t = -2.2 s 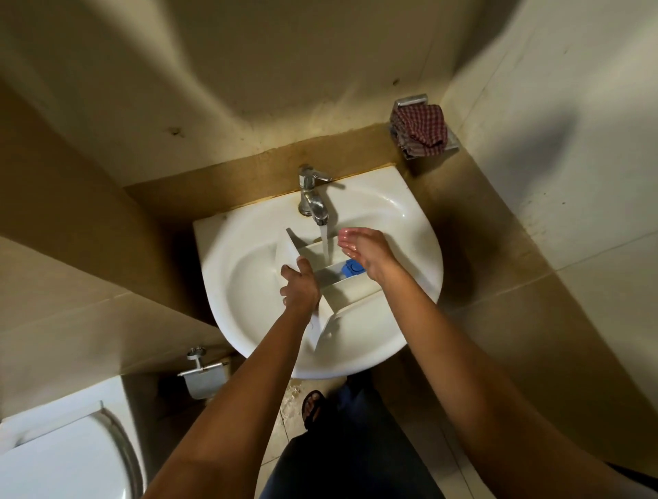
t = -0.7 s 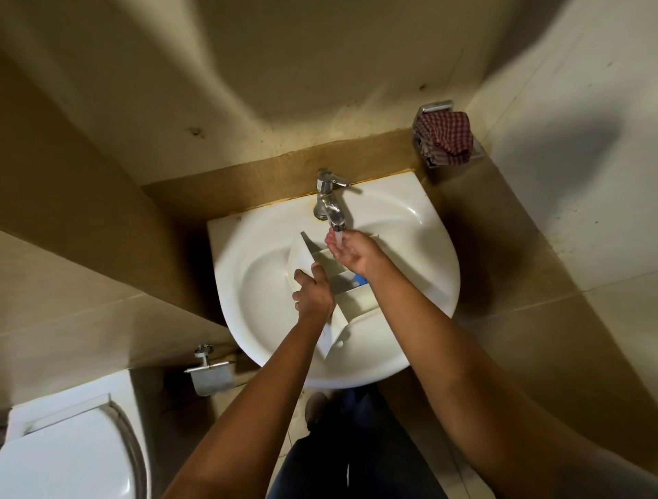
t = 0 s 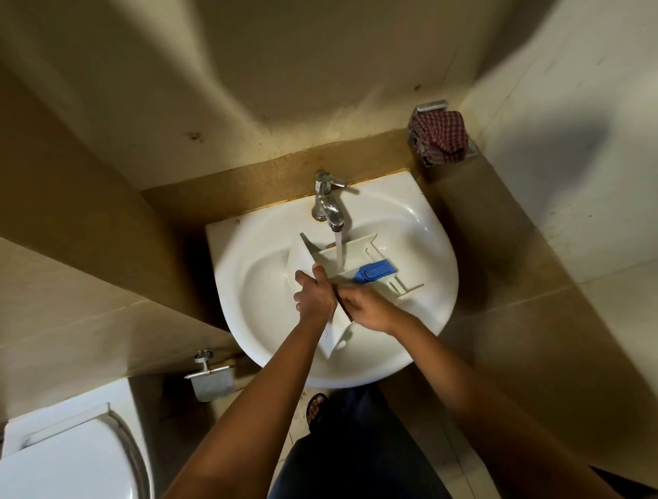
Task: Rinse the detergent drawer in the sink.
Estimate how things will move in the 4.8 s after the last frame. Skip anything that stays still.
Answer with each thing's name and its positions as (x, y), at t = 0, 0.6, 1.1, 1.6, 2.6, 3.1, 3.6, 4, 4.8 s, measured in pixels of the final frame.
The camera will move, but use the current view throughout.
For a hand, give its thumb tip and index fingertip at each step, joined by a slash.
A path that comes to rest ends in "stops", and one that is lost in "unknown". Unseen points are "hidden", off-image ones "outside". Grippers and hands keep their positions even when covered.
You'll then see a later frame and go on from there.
left hand: (314, 268)/(300, 276) (318, 287)/(304, 269) (318, 273)/(305, 271) (320, 272)/(304, 272) (317, 267)/(305, 275) (313, 288)/(300, 269) (320, 287)/(308, 266) (323, 268)/(307, 270) (313, 267)/(307, 273)
right hand: (339, 301)/(326, 300) (395, 260)/(394, 272) (329, 236)/(326, 234) (326, 266)/(339, 272) (327, 268)/(334, 273) (340, 247)/(338, 246) (334, 279)/(330, 284) (337, 290)/(340, 298) (333, 238)/(330, 234)

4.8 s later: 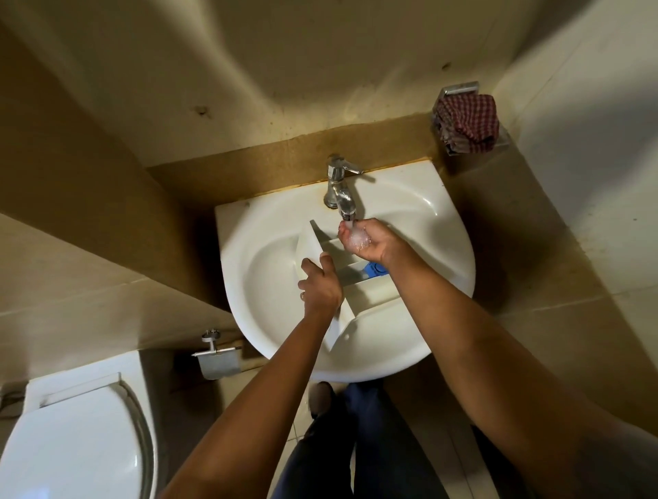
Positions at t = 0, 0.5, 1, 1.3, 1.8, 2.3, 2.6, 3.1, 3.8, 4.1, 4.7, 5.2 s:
white plastic detergent drawer with blue insert: (353, 275) (353, 274) (354, 274) (354, 273) (352, 275) (356, 275) (357, 276) (332, 292) (320, 281) (321, 272) (344, 296) (359, 304)
left hand: (320, 256)/(314, 261) (323, 255)/(315, 263) (322, 276)/(307, 261) (320, 277)/(305, 258) (325, 265)/(315, 259) (322, 256)/(316, 260) (322, 258)/(314, 261) (316, 265)/(307, 274) (317, 275)/(277, 227) (310, 255)/(280, 216) (320, 319)/(364, 346) (357, 323)/(354, 336)
right hand: (344, 227)/(341, 223) (360, 284)/(358, 287) (366, 282)/(366, 281) (357, 225)/(352, 227) (349, 254)/(345, 256) (381, 289)/(389, 299) (355, 303)/(363, 317) (373, 315)/(361, 308) (342, 246)/(331, 264) (340, 239)/(341, 248) (391, 297)/(359, 310) (403, 315)/(393, 322)

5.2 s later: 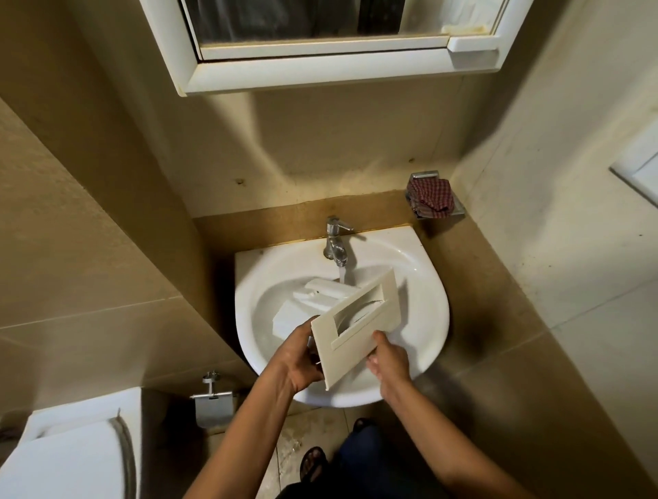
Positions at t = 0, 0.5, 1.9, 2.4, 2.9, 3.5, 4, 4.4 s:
white plastic detergent drawer with blue insert: (335, 318) (324, 333) (309, 322) stops
left hand: (330, 326)/(327, 336) (316, 356)/(313, 363) (303, 340)/(311, 353) (314, 338)/(306, 353) (313, 343)/(301, 355) stops
right hand: (374, 333)/(367, 342) (359, 340)/(362, 333) (349, 278)/(344, 276) (318, 290)/(310, 289) (312, 317)/(297, 294) (334, 318)/(323, 311) (339, 277)/(333, 276) (300, 323)/(278, 311)

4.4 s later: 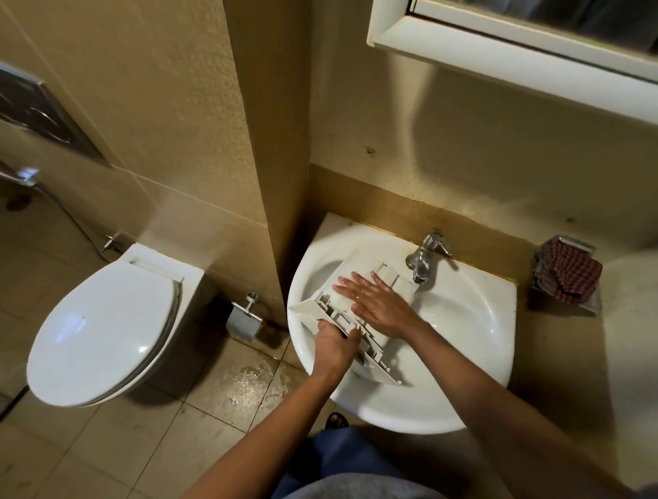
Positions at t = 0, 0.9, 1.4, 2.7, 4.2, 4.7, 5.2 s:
left hand: (354, 327)/(334, 326) (354, 326)/(339, 327) (354, 327)/(337, 328) (355, 325)/(358, 326) (354, 326)/(351, 329) stops
right hand: (350, 303)/(337, 280) (345, 273)/(338, 273) (420, 290)/(417, 286) (357, 296)/(345, 296) (368, 302)/(376, 278) (365, 312)/(355, 306) (414, 288)/(413, 283)

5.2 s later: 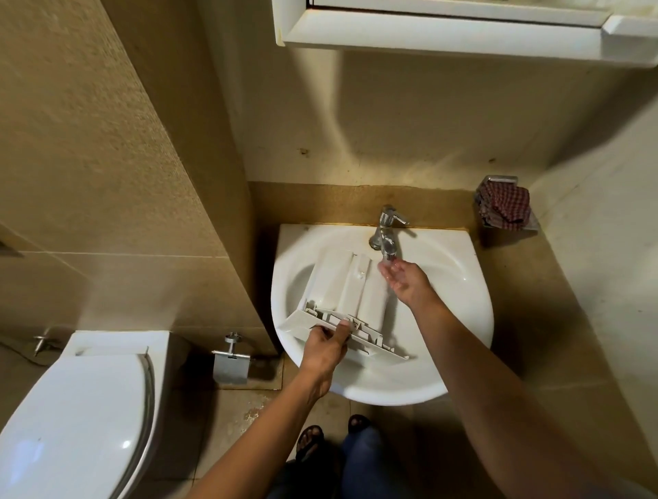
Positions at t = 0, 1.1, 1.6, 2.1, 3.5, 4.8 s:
white plastic detergent drawer with blue insert: (345, 301) (340, 299) (338, 297) (338, 297) (333, 303) (395, 314)
left hand: (348, 320)/(345, 330) (342, 317)/(338, 338) (343, 318)/(335, 339) (342, 318)/(334, 342) (313, 311)/(319, 329) (348, 269)/(355, 296)
right hand: (388, 266)/(386, 261) (355, 311)/(342, 297) (383, 262)/(380, 258) (343, 289)/(326, 291) (389, 265)/(378, 261) (442, 272)/(436, 269)

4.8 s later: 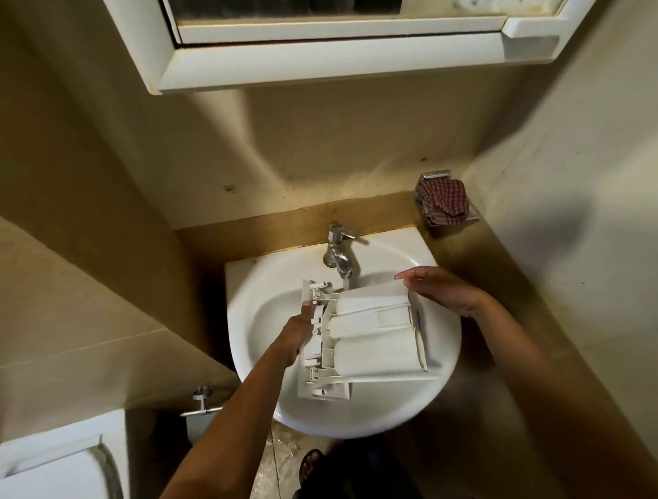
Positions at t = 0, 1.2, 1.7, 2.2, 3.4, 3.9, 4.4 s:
white plastic detergent drawer with blue insert: (365, 334) (372, 337) (377, 336) (375, 327) (383, 324) (396, 317) (389, 322)
left hand: (307, 298)/(321, 324) (330, 300)/(348, 314) (338, 301)/(344, 315) (320, 333)/(326, 336) (335, 317)/(328, 294) (343, 286)/(335, 288) (341, 299)/(331, 293)
right hand: (401, 281)/(395, 279) (410, 288)/(398, 283) (420, 288)/(408, 283) (427, 293)/(419, 288) (438, 340)/(446, 319) (448, 346)/(453, 325) (439, 348)/(444, 324)

